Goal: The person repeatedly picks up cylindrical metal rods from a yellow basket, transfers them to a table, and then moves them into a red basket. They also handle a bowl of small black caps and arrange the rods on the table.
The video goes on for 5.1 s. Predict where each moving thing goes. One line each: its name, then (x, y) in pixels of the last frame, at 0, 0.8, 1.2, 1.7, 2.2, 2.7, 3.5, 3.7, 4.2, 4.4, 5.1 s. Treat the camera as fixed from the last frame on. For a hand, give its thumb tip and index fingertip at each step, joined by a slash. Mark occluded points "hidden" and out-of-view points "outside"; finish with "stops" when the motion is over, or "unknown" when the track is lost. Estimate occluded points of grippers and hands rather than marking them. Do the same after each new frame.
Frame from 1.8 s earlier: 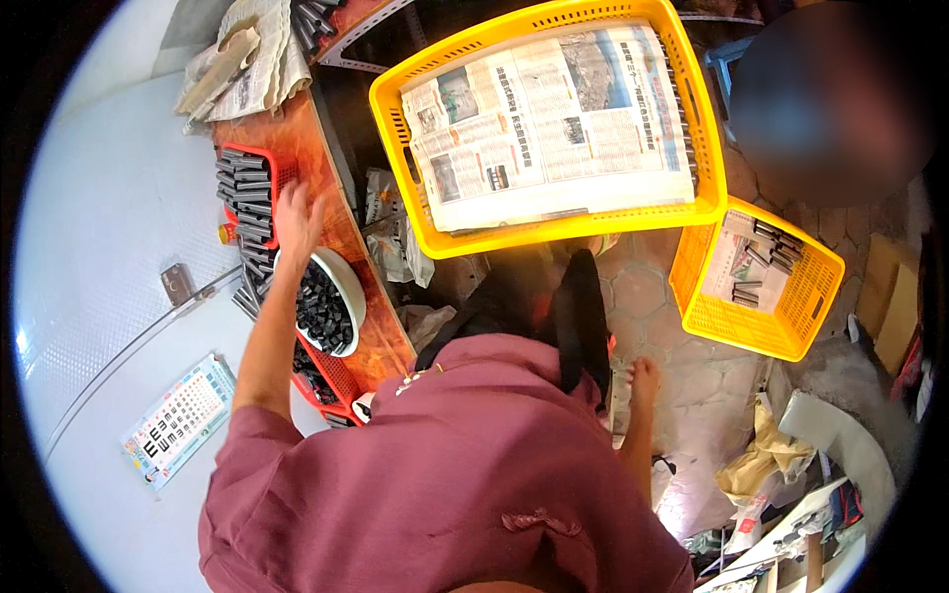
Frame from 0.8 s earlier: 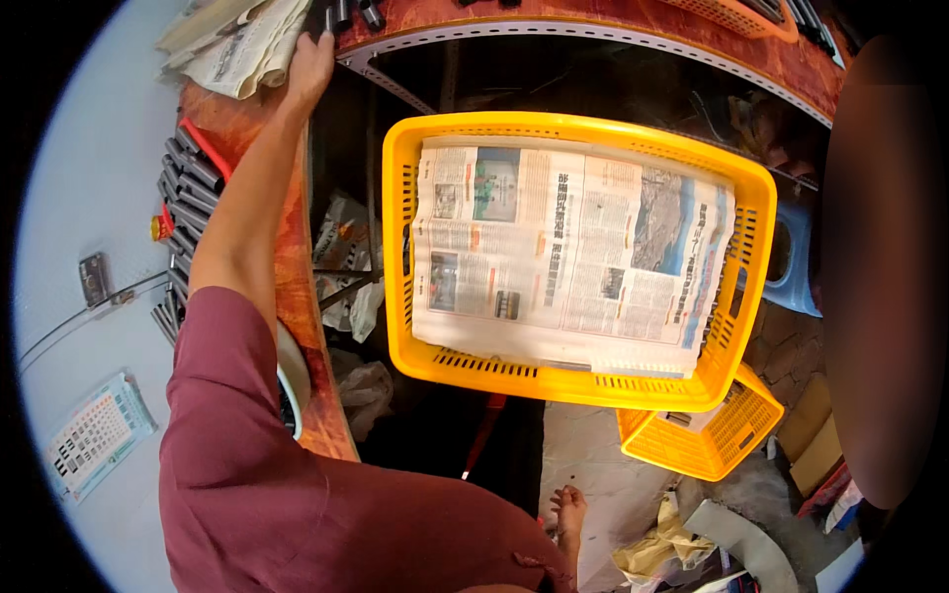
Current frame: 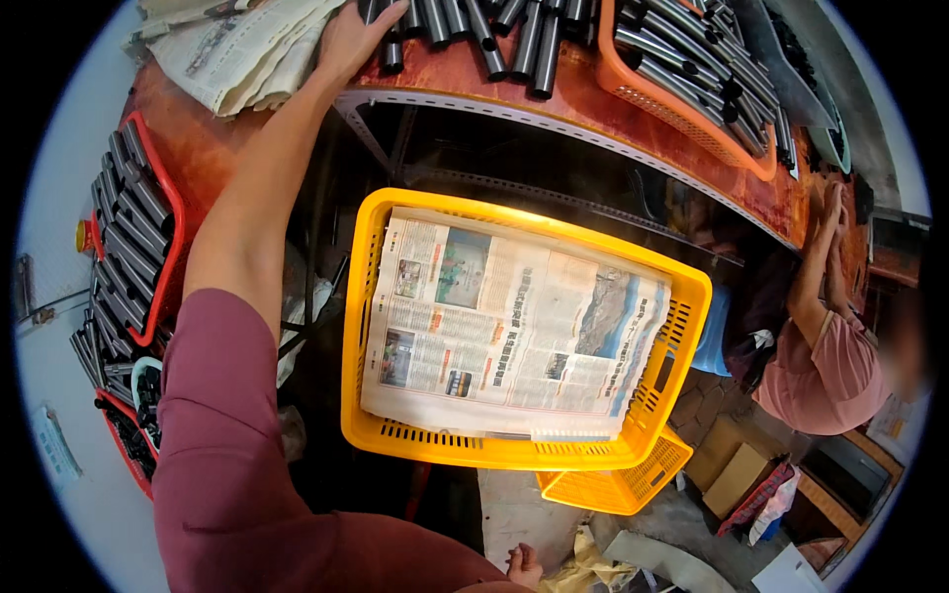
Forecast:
left hand: (406, 2)/outside outside outside outside outside outside outside outside outside stops
right hand: (512, 553)/(516, 546) (463, 65)/(514, 18) (477, 52)/(515, 20) (487, 51)/(528, 21) (488, 43)/(532, 18) stops

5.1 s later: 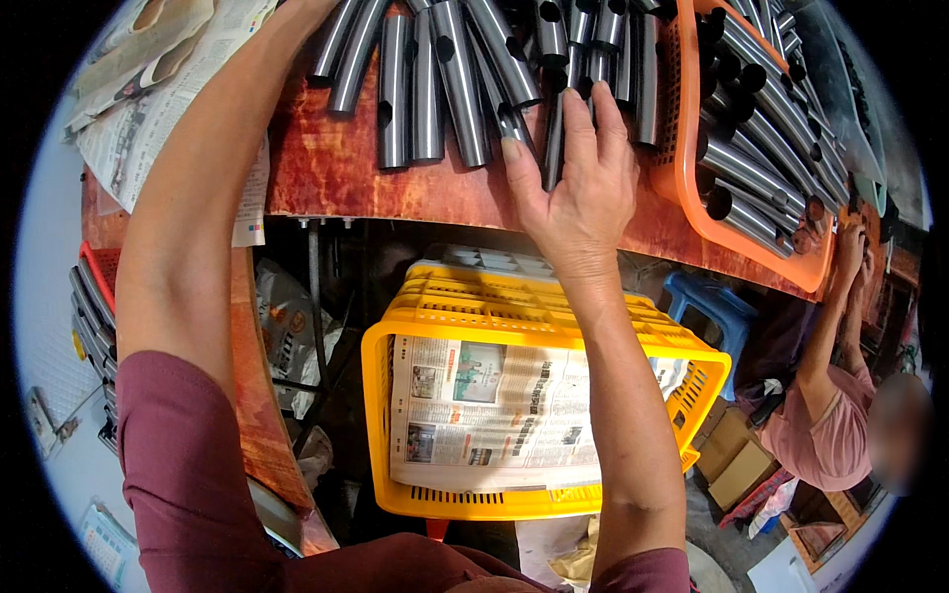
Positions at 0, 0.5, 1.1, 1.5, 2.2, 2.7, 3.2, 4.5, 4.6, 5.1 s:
stack of folded newspapers: (151, 86) (151, 86) (151, 86) (151, 86) (151, 86) (151, 86) (151, 86) (151, 86) (151, 86) (143, 5)
right hand: (509, 147)/(573, 98) (511, 147)/(576, 97) (518, 142)/(588, 100) (533, 138)/(595, 102) (526, 143)/(587, 99) (525, 140)/(588, 100) (536, 139)/(594, 99) (531, 132)/(590, 90) (525, 132)/(586, 90) (523, 141)/(585, 94)

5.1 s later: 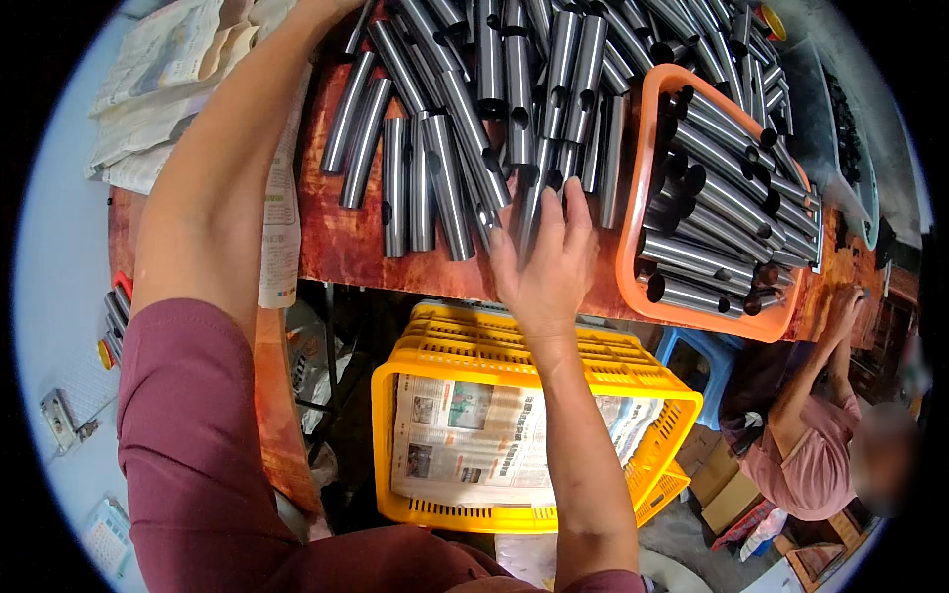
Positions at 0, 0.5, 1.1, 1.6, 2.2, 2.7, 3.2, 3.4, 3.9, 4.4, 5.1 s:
stack of folded newspapers: (175, 89) (176, 87) (180, 121) (184, 49) stops
left hand: outside outside (358, 11)/(343, 9) (390, 9)/(370, 20) outside (779, 68)/(765, 67) outside (397, 15)/(378, 18) (355, 125)/(326, 79) (738, 14)/(726, 21) (795, 48)/(792, 58)
right hand: (499, 234)/(551, 192) (502, 232)/(549, 189) (509, 230)/(553, 192) (504, 230)/(555, 189) (500, 227)/(550, 186) (505, 223)/(555, 181) (510, 225)/(554, 188) (510, 231)/(561, 193) (506, 231)/(555, 191) (497, 225)/(545, 182) (511, 222)/(553, 173)

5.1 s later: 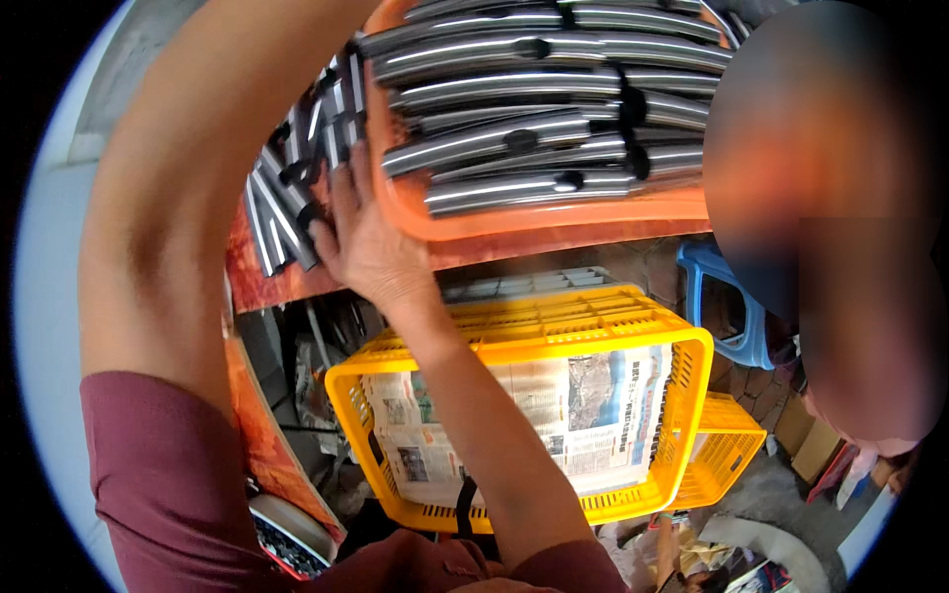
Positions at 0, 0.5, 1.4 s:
left hand: outside (215, 251)/(215, 226) (355, 450)/(344, 429)
right hand: (325, 222)/(352, 163) (325, 230)/(349, 179) (344, 426)/(377, 399)

